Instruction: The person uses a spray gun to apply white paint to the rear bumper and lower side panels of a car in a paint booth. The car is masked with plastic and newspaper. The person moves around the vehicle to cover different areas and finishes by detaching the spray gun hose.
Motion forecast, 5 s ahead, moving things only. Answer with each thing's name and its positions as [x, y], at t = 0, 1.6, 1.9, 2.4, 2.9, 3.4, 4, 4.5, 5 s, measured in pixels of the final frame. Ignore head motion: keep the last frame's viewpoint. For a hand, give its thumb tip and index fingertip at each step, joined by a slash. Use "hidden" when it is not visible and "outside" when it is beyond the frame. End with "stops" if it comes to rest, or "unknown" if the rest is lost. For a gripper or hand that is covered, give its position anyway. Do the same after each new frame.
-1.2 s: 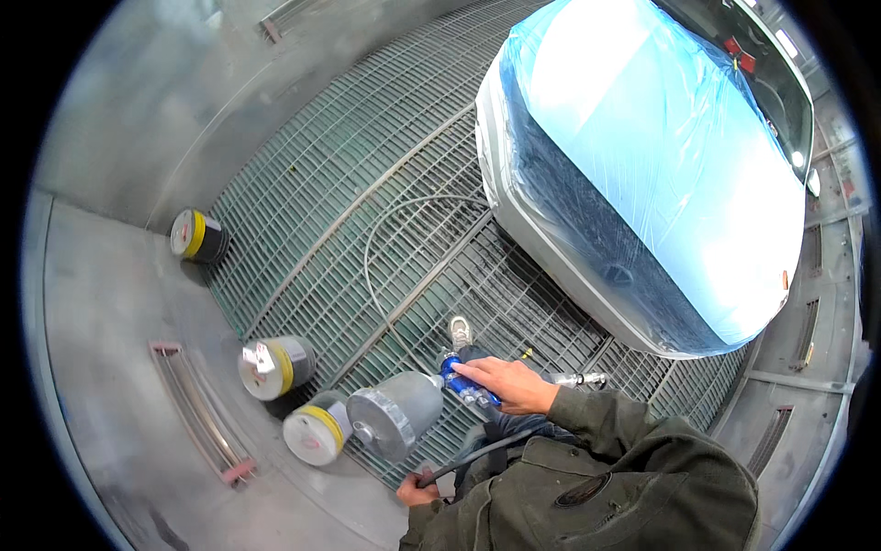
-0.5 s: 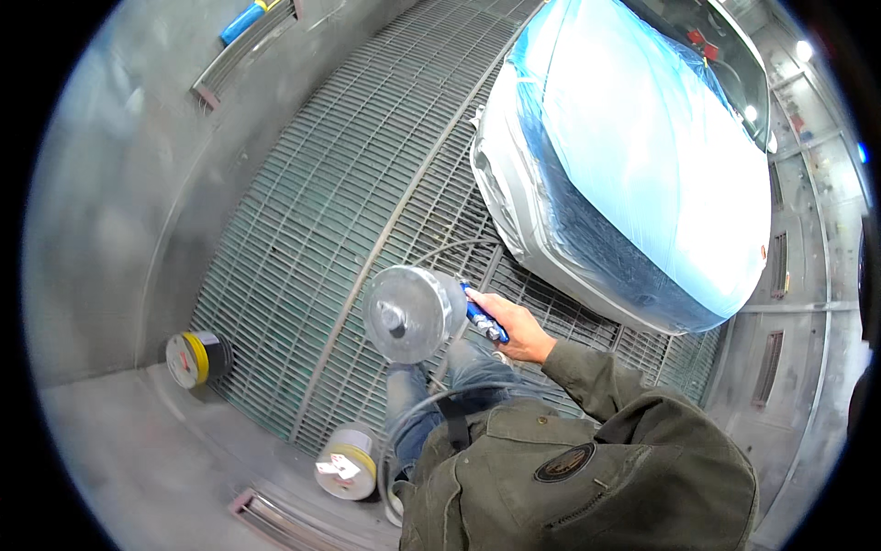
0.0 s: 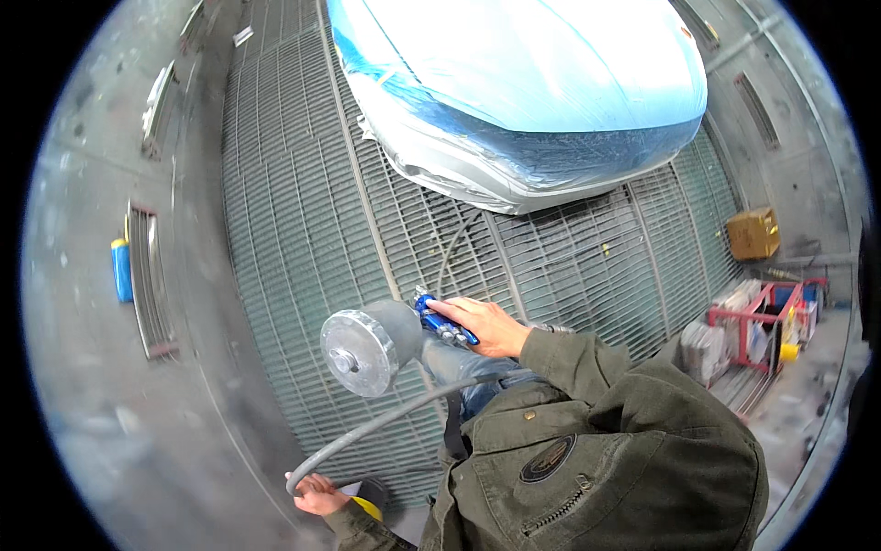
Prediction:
blue spray gun with gray cup: [412, 325] [291, 215] [249, 184] [200, 133] [254, 131] [320, 221] [325, 174] stops
gray air hose: [365, 428] [191, 213] [175, 202] [160, 148] [207, 116] [301, 143] stops
left hand: [287, 477]/[312, 492] [173, 152]/[158, 166] [155, 151]/[143, 165] [145, 107]/[138, 122] [204, 74]/[194, 80] [307, 110]/[300, 109] [311, 118]/[303, 115] stops
right hand: [459, 335]/[430, 300] [293, 249]/[307, 219] [249, 215]/[262, 185] [200, 161]/[206, 132] [247, 155]/[261, 137] [307, 213]/[316, 216] [307, 192]/[323, 191] stops

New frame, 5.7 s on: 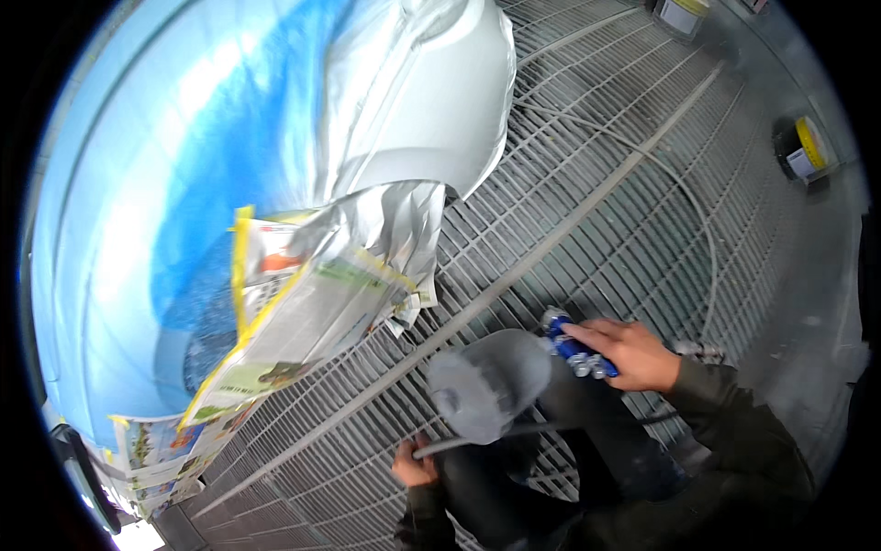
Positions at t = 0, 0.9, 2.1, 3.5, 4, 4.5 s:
gray air hose: [447, 445] outside hidden outside outside outside
left hand: [421, 439]/[420, 451] outside outside outside outside outside

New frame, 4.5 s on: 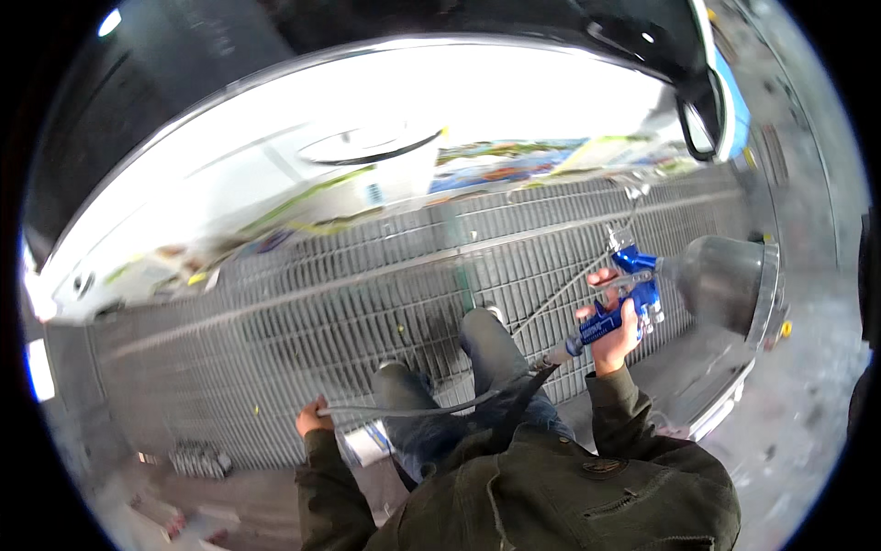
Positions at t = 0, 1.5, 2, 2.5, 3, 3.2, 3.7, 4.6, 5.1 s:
blue spray gun with gray cup: [657, 280] [601, 250] [536, 239] [499, 237] [507, 225] [532, 219] [585, 208] [582, 212] [504, 218]
gray air hose: [406, 412] [452, 301] [426, 313] [416, 320] [429, 317] [435, 310] [464, 294] [491, 299] [467, 322]
left hand: [321, 400]/[321, 410] [426, 269]/[414, 284] [405, 283]/[397, 301] [398, 293]/[393, 312] [411, 291]/[406, 310] [416, 287]/[410, 306] [436, 284]/[428, 292] [466, 291]/[460, 296] [439, 315]/[432, 326]
right hand: [630, 302]/[619, 268] [590, 250]/[588, 242] [525, 247]/[521, 239] [491, 247]/[488, 241] [499, 238]/[496, 236] [521, 229]/[519, 228] [574, 213]/[570, 212] [568, 220]/[566, 221] [497, 237]/[495, 235]

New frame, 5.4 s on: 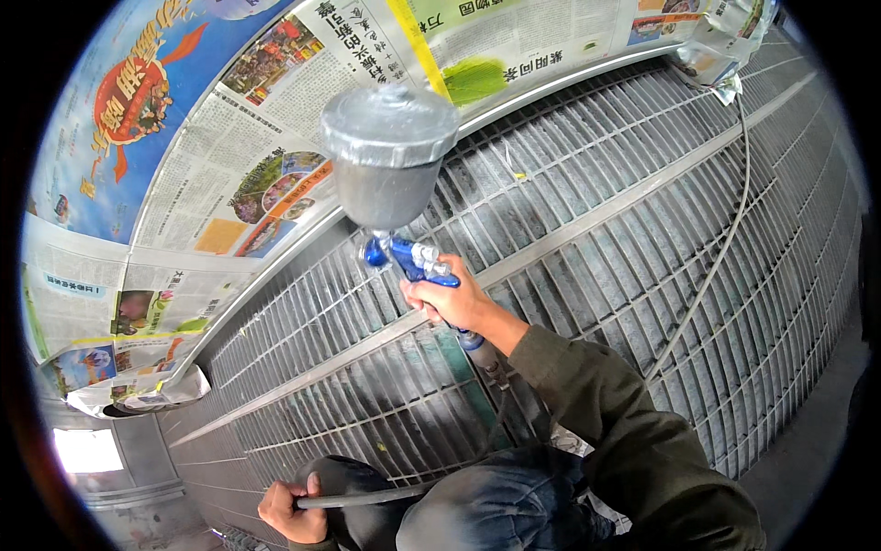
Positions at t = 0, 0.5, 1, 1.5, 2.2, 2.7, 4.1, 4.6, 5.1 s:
blue spray gun with gray cup: [399, 237] [534, 149] [660, 104] [721, 79] [710, 143] [493, 253] [250, 341] [287, 315] [400, 248]
gray air hose: [392, 493] [441, 471] [532, 430] [601, 358] [429, 426] [256, 450] [246, 481] [262, 469] [298, 453]
left hand: [310, 478]/[299, 501] [332, 460]/[317, 483] [400, 453]/[383, 457] [467, 432]/[458, 427] [349, 404]/[329, 422] [254, 431]/[246, 440] [207, 476]/[213, 490] [209, 466]/[214, 480] [213, 451]/[218, 466]
right hand: [408, 291]/[408, 293] [528, 205]/[524, 209] [649, 142]/[643, 145] [709, 105]/[703, 107] [687, 179]/[680, 143] [471, 289]/[478, 254] [251, 366]/[248, 362] [282, 339]/[280, 334] [387, 277]/[383, 275]

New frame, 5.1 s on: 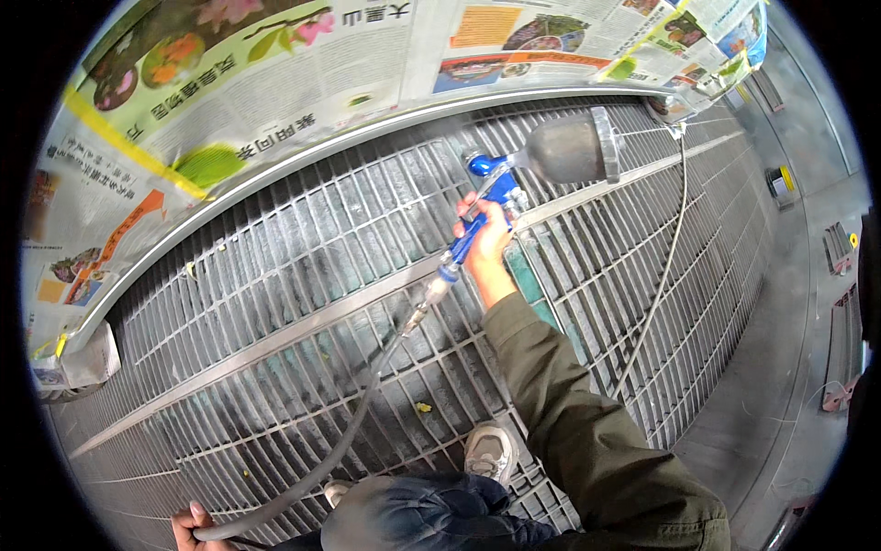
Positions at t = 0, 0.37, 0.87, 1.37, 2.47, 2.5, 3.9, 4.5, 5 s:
blue spray gun with gray cup: [509, 169] [590, 156] [368, 216] [200, 290] [493, 148] [501, 145] [520, 210] [479, 219] [417, 315]
gray air hose: [324, 468] [331, 422] [285, 513] [257, 540] [352, 476] [356, 474] [326, 456] [308, 480] [234, 481]
left hand: [183, 502]/[197, 527] [208, 496]/[209, 521] [199, 519]/[205, 541] [183, 531]/outside [199, 485]/[212, 514] [200, 483]/[213, 514] [210, 468]/[208, 460] [192, 445]/[200, 461] [195, 453]/[197, 466]
right hand: [480, 200]/[473, 198] [560, 166]/[554, 166] [356, 266]/[352, 261] [217, 340]/[214, 337] [475, 198]/[465, 193] [484, 193]/[474, 188] [474, 240]/[485, 202] [449, 249]/[445, 223] [390, 343]/[402, 311]

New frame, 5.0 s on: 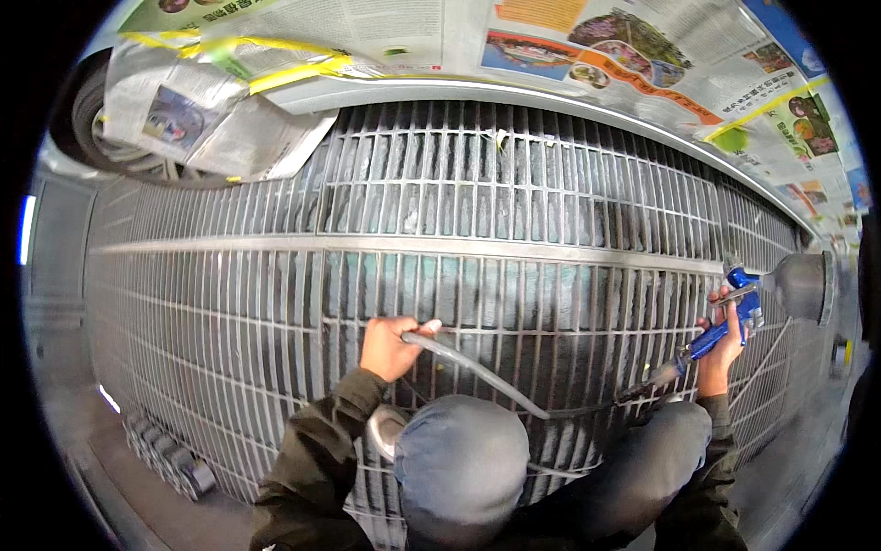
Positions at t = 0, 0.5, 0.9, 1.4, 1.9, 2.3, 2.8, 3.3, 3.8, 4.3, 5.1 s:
blue spray gun with gray cup: [754, 296] [673, 272] [480, 184] [599, 189] [568, 163] [547, 149] [725, 204] [718, 276] [648, 321] [641, 317] [659, 329]
gray air hose: [489, 376] [374, 373] [320, 389] [372, 370] [373, 373] [366, 384] [459, 373] [429, 361] [399, 367] [383, 377] [364, 371]
left hand: [437, 326]/[413, 343] [293, 325]/[298, 346] [243, 389]/[258, 408] [280, 366]/[281, 395] [276, 360]/[277, 391] [273, 365]/[276, 396] [359, 334]/[341, 362] [355, 322]/[339, 349] [369, 330]/[349, 338] [379, 350]/[375, 338] [461, 420]/[462, 407]
right hand: [732, 304]/[733, 289] [634, 278]/[641, 253] [445, 221]/[441, 199] [562, 216]/[559, 208] [530, 205]/[530, 200] [511, 200]/[505, 187] [690, 230]/[686, 223] [687, 288]/[698, 268] [616, 342]/[632, 319] [610, 338]/[624, 317] [627, 342]/[635, 320]

